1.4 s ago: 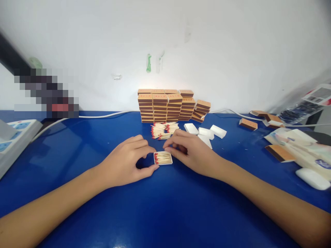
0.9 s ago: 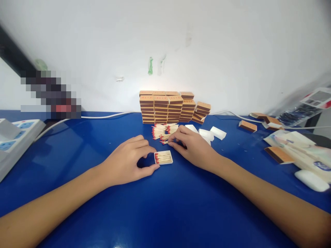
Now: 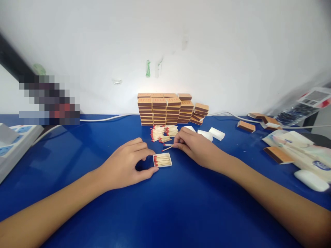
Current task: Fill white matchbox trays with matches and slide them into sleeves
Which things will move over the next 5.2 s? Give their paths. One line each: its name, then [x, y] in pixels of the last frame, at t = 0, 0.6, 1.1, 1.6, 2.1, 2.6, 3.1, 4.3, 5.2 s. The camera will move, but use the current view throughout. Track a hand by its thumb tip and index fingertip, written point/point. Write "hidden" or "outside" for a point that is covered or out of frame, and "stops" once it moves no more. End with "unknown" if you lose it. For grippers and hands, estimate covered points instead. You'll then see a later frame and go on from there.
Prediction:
red-tipped match: [168, 148] [172, 150] [172, 151] [171, 151] [169, 153] [167, 152] [163, 157] hidden hidden
red-tipped match: [169, 145] [170, 146] [170, 146] [170, 146] [170, 146] [170, 146] [170, 146] [170, 148] [162, 156]
right hand: [175, 143]/[177, 146] [177, 142]/[179, 146] [175, 145]/[179, 149] [176, 144]/[178, 149] [175, 150]/[176, 151] [174, 148]/[175, 150] [169, 155]/[170, 158] [177, 144]/[178, 148] [169, 155]/[169, 158]

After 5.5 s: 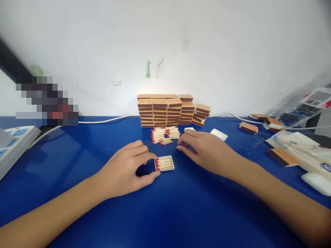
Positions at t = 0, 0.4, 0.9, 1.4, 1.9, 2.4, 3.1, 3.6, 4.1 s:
red-tipped match: hidden hidden [167, 142] [170, 147] [163, 162] hidden hidden hidden hidden
red-tipped match: hidden hidden hidden hidden hidden [165, 141] [167, 147] [167, 151] [163, 163]
right hand: [181, 145]/[182, 147] [196, 128]/[198, 132] [176, 144]/[169, 143] [175, 146]/[177, 148] [169, 162]/[170, 162] [173, 145]/[166, 141] [172, 146]/[170, 147] [172, 149]/[175, 152] [170, 162]/[170, 165]

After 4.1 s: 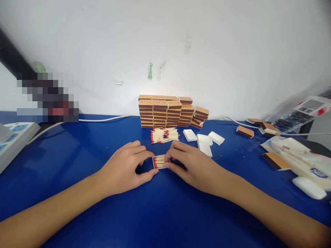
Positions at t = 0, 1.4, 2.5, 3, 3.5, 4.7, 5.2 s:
red-tipped match: hidden [168, 144] [161, 162] hidden hidden hidden hidden
right hand: [168, 162]/[168, 165] [172, 146]/[167, 144] [166, 160]/[165, 162] [171, 161]/[163, 163] [175, 146]/[164, 142] [173, 146]/[174, 150] [169, 151]/[169, 150]

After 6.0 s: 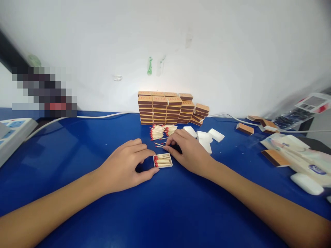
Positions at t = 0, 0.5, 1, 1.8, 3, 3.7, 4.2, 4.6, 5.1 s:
white matchbox tray full of matches: [163, 161] [162, 159] [162, 159] [161, 159] [161, 160] [161, 161] [162, 160] [162, 157] [155, 139]
orange matchbox sleeve: [202, 108] [202, 108] [202, 108] [202, 108] [202, 108] [202, 108] [202, 108] [205, 106] [175, 134]
red-tipped match: [162, 147] [164, 147] [162, 156] hidden hidden hidden hidden hidden hidden
red-tipped match: [165, 143] [165, 143] [165, 143] [166, 142] [160, 160] hidden hidden hidden hidden
red-tipped match: hidden [166, 139] [166, 139] [165, 138] [160, 158] hidden hidden hidden hidden
left hand: [157, 168]/[156, 158] [157, 166]/[156, 156] [156, 165]/[156, 156] [156, 166]/[155, 157] [156, 166]/[155, 157] [156, 168]/[155, 159] [156, 168]/[156, 157] [156, 164]/[156, 154] [150, 147]/[149, 140]
right hand: [166, 147]/[168, 148] [170, 145]/[172, 148] [168, 154]/[171, 156] [172, 143]/[164, 140] [167, 158]/[168, 159] [165, 159]/[160, 160] [205, 109]/[207, 102] [204, 111]/[207, 106] [177, 146]/[178, 132]

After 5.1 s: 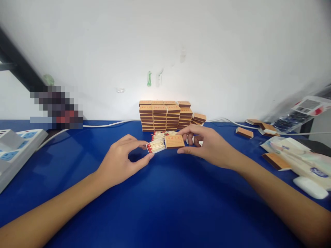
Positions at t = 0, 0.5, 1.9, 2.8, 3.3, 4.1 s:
white matchbox tray full of matches: [156, 146] [156, 146] [156, 146] [155, 147] [154, 156] [152, 171]
orange matchbox sleeve: [174, 141] [172, 145] [173, 145] [170, 147] [161, 157] [160, 166]
left hand: [151, 154]/[151, 147] [153, 154]/[151, 146] [152, 153]/[153, 143] [154, 157]/[151, 144] [156, 170]/[156, 149] [161, 184]/[154, 163]
right hand: [177, 151]/[178, 139] [175, 155]/[175, 143] [175, 157]/[172, 144] [172, 158]/[165, 139] [164, 166]/[155, 142] [159, 178]/[154, 154]

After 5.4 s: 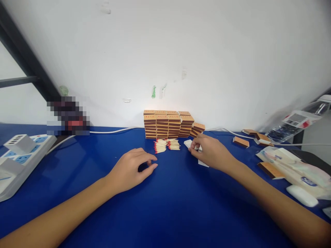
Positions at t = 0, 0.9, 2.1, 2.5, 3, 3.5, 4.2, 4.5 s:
white matchbox tray: [189, 145] [167, 175] [167, 171] stops
red-tipped match: hidden [175, 151] [167, 168] [166, 174] stops
red-tipped match: hidden hidden hidden hidden [174, 154] [175, 157] [165, 171] [167, 173]
left hand: [156, 165]/[158, 161] [162, 180]/[165, 165] [163, 178]/[161, 169] stops
right hand: [193, 149]/[195, 152] [178, 151]/[180, 153] [173, 164]/[174, 167] [176, 156]/[177, 159] [180, 152]/[182, 156] [180, 156]/[181, 156] [171, 169]/[172, 171] [175, 162]/[175, 164]

